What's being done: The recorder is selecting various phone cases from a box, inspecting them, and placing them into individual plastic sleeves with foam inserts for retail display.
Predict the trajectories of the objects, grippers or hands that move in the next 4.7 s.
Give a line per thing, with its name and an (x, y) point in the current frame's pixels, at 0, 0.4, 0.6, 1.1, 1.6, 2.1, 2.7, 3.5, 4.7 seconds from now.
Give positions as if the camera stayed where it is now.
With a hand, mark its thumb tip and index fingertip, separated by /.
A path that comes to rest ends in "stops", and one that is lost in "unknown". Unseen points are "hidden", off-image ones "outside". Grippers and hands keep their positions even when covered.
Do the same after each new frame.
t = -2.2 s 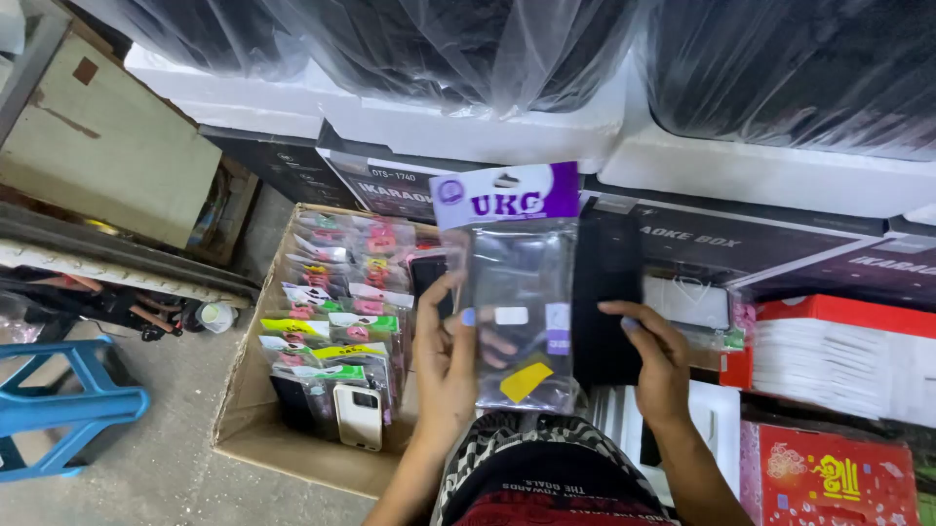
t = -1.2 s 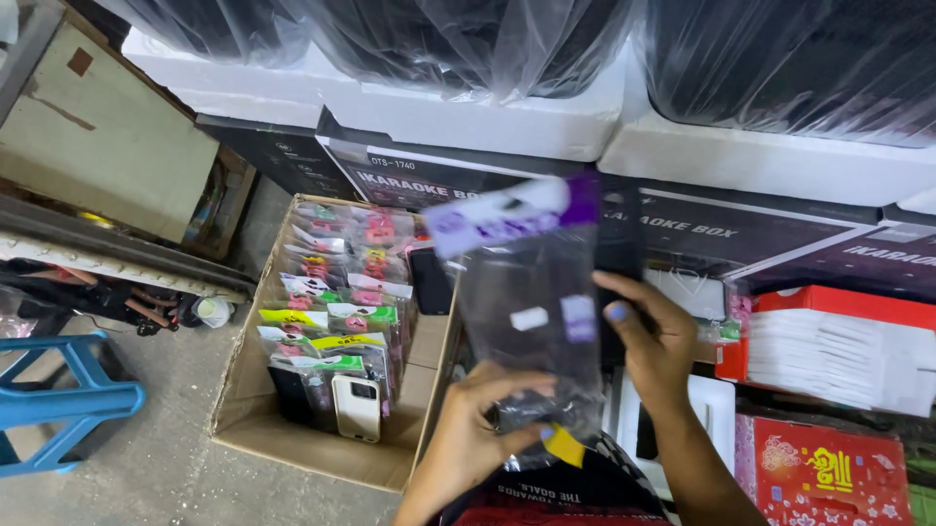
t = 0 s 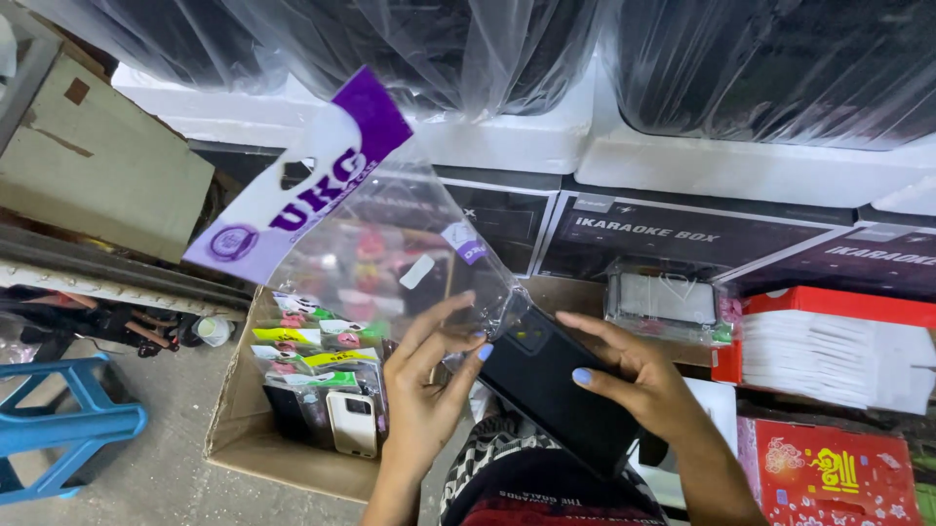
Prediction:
clear UKG sleeve with purple header: (380, 241) (465, 249) (453, 184) (508, 167) (507, 164) (401, 254) (404, 256) (469, 259) (561, 292)
black phone case: (556, 383) (567, 404) (561, 386) (549, 382) (550, 373) (522, 384) (488, 356) (495, 296) (562, 307)
left hand: (481, 350)/(476, 342) (505, 359)/(498, 338) (512, 340)/(478, 288) (478, 339)/(482, 326) (501, 360)/(496, 353) (434, 347)/(462, 255) (426, 310)/(466, 260) (502, 341)/(542, 303) (561, 351)/(588, 312)
right hand: (578, 378)/(565, 318) (568, 391)/(560, 315) (572, 378)/(571, 311) (568, 371)/(576, 331) (571, 362)/(577, 329) (535, 387)/(545, 348) (549, 448)/(537, 388) (543, 394)/(577, 361) (775, 350)/(769, 337)

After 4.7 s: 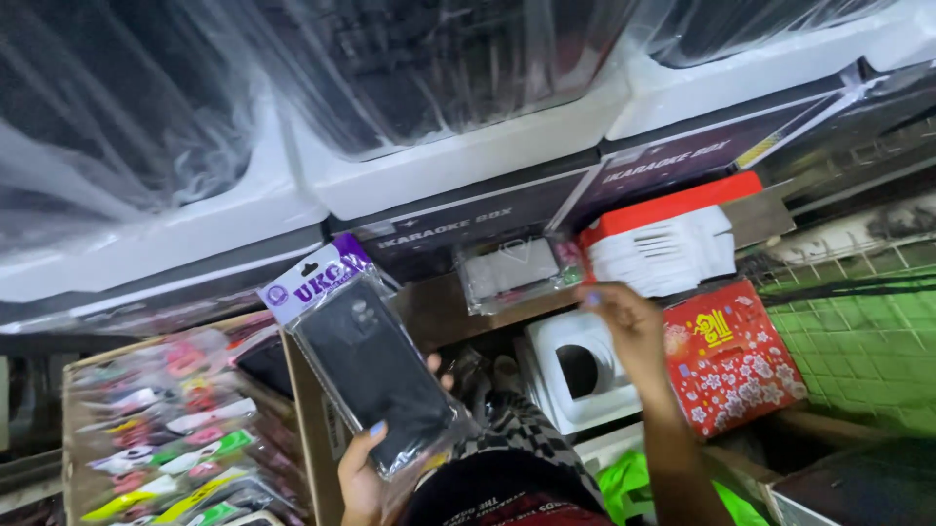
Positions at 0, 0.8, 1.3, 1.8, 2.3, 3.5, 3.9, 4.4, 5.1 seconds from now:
clear UKG sleeve with purple header: (366, 358) (398, 363) (344, 358) (225, 419) (219, 426) (266, 421) (273, 414) (176, 432) (93, 419)
black phone case: (373, 373) (410, 377) (356, 365) (255, 420) (234, 435) (257, 441) (301, 414) (341, 394) (319, 392)
white foam insert: hidden (730, 253) (647, 315) (470, 447) (474, 436) (474, 455) (478, 450) (490, 445) (494, 447)
left hand: (378, 425)/(410, 357) (360, 400)/(430, 346) (323, 423)/(401, 335) (246, 507)/(293, 360) outside/(268, 368) (242, 525)/(296, 366) (209, 522)/(251, 376) outside/(40, 447) (193, 487)/(238, 348)
right hand: (593, 302)/(585, 293) (724, 268)/(726, 262) unknown

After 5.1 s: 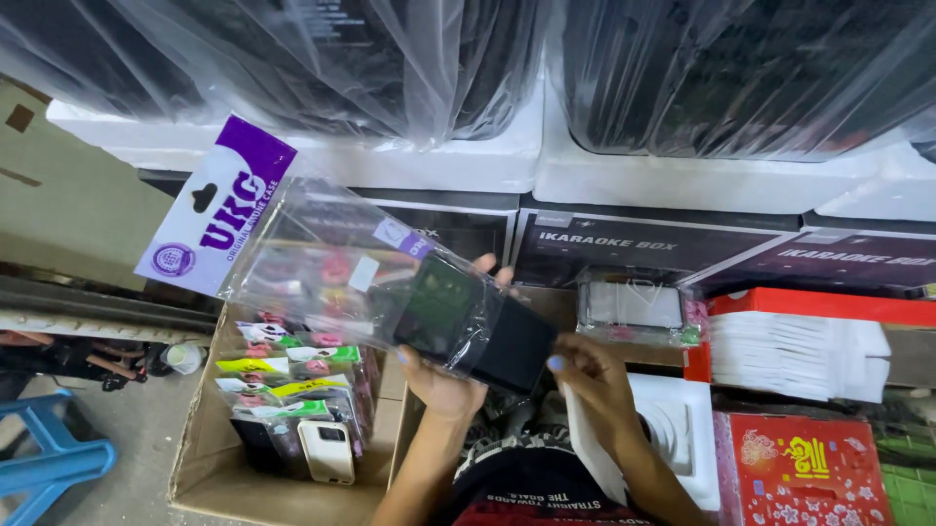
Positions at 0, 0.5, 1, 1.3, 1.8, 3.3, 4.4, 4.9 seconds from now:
clear UKG sleeve with purple header: (339, 263) (400, 281) (369, 279) (379, 281) (395, 278) (452, 277) (402, 273) (387, 273)
black phone case: (475, 324) (487, 331) (458, 337) (467, 340) (469, 336) (499, 372) (482, 358) (476, 366)
white foam insert: (597, 446) (582, 386) (517, 369) (515, 373) (489, 356) (502, 375) (485, 364) (482, 372)
left hand: (397, 350)/(442, 257) (429, 337)/(492, 285) (386, 336)/(442, 277) (392, 336)/(452, 282) (407, 333)/(476, 289) (426, 319)/(512, 296) (388, 332)/(485, 288) (386, 351)/(486, 298)
right hand: (559, 362)/(559, 360) (510, 316)/(541, 328) (518, 420)/(508, 359) (518, 418)/(504, 358) (494, 402)/(493, 344) (529, 476)/(504, 422) (555, 397)/(564, 398) (543, 383)/(547, 379)

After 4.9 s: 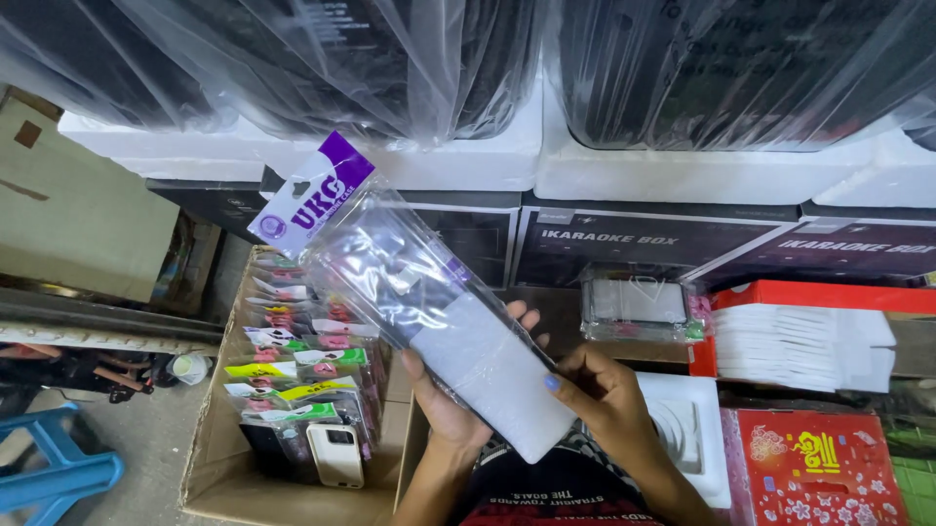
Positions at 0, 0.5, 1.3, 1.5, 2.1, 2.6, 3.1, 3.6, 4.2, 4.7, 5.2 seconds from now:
clear UKG sleeve with purple header: (395, 278) (410, 286) (410, 256) (410, 257) (454, 205) (393, 226) (354, 271) (387, 280) (442, 294) (409, 290) (385, 282)
black phone case: (486, 368) (505, 382) (493, 347) (495, 345) (525, 308) (464, 335) (443, 367) (445, 366) (454, 311) (417, 296) (393, 293)
white foam insert: (491, 374) (508, 385) (498, 352) (497, 351) (526, 316) (464, 338) (443, 368) (445, 366) (454, 311) (417, 296) (393, 293)
left hand: (397, 354)/(494, 299) (421, 372)/(513, 299) (405, 317)/(488, 264) (402, 315)/(482, 263) (517, 381)/(501, 315) (490, 429)/(462, 353) (354, 404)/(407, 320) (400, 347)/(444, 287) (475, 386)/(521, 342) (450, 369)/(478, 336) (438, 375)/(460, 351)
right hand: (552, 383)/(556, 379) (550, 367)/(553, 353) (541, 422)/(562, 317) (533, 428)/(561, 319) (552, 396)/(563, 332) (529, 399)/(521, 343) (519, 407)/(506, 352) (505, 452)/(524, 382) (501, 395)/(541, 330) (555, 390)/(559, 354) (546, 435)/(528, 398)

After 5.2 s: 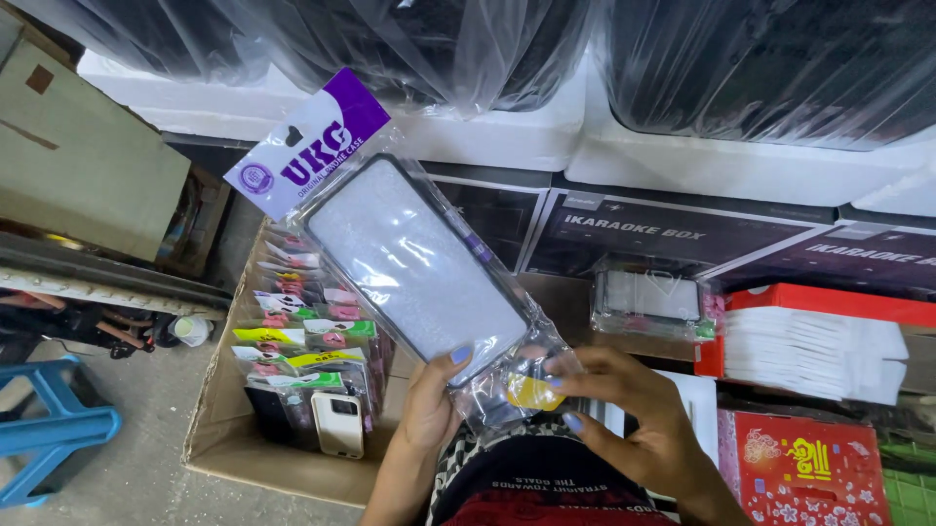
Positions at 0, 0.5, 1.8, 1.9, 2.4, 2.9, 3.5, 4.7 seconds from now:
clear UKG sleeve with purple header: (409, 256) (437, 270) (543, 300) (540, 289) (506, 246) (513, 253) (514, 245) (543, 266)
black phone case: (417, 267) (442, 273) (543, 307) (539, 297) (507, 264) (517, 271) (518, 271) (541, 292)
white foam insert: (417, 267) (442, 273) (543, 307) (539, 297) (507, 264) (517, 271) (518, 271) (541, 292)
left hand: (458, 355)/(481, 331) (475, 349)/(483, 309) (503, 354)/(519, 351) (505, 356)/(519, 355) (489, 374)/(500, 367) (506, 377)/(515, 361) (497, 370)/(462, 318) (538, 360)/(535, 342)
right hand: (574, 422)/(560, 384) (570, 419)/(562, 403) (573, 337)/(570, 323) (576, 338)/(574, 322) (580, 381)/(585, 355) (597, 357)/(608, 369) (602, 352)/(613, 367) (556, 370)/(594, 295)

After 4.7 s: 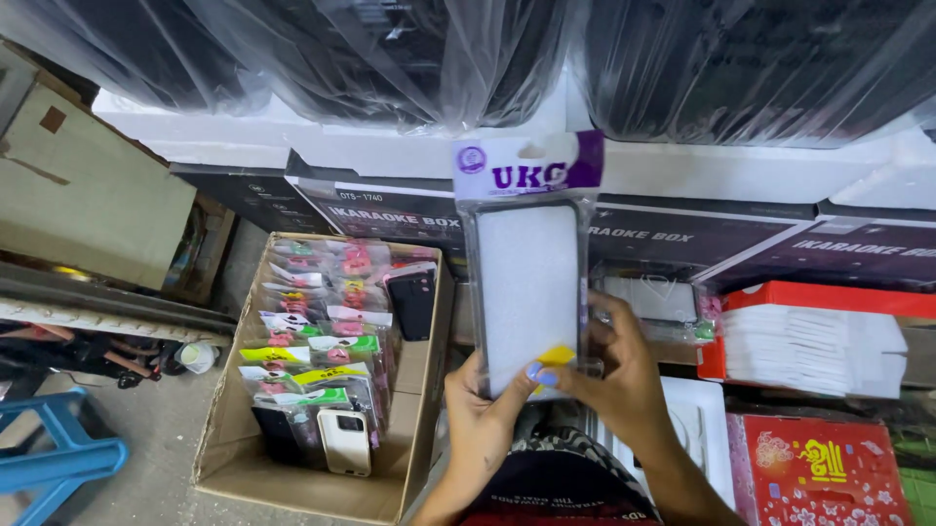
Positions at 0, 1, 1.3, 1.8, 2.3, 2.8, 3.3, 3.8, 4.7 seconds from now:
clear UKG sleeve with purple header: (529, 273) (597, 297) (660, 327) (658, 294) stops
black phone case: (529, 298) (589, 318) (644, 329) (642, 291) (649, 295) stops
white foam insert: (529, 298) (589, 318) (644, 329) (642, 291) (649, 295) stops
black phone case: (412, 302) (412, 302) (412, 302) (412, 302) (412, 302) (412, 302) (412, 302) (407, 293) (465, 311)
left hand: (535, 367)/(532, 351) (566, 381)/(566, 359) (566, 340)/(562, 308) (594, 324)/(589, 288) (589, 317)/(583, 293) (402, 292)/(383, 266) (393, 291)/(385, 256) (387, 291)/(387, 259) (393, 324)/(424, 299)
right hand: (552, 376)/(585, 301) (609, 356)/(607, 368) (651, 357)/(655, 346) (647, 318)/(645, 317) (657, 326)/(643, 332) (614, 353)/(608, 354) (605, 360)/(601, 359) (591, 348)/(587, 344) (529, 330)/(516, 309)

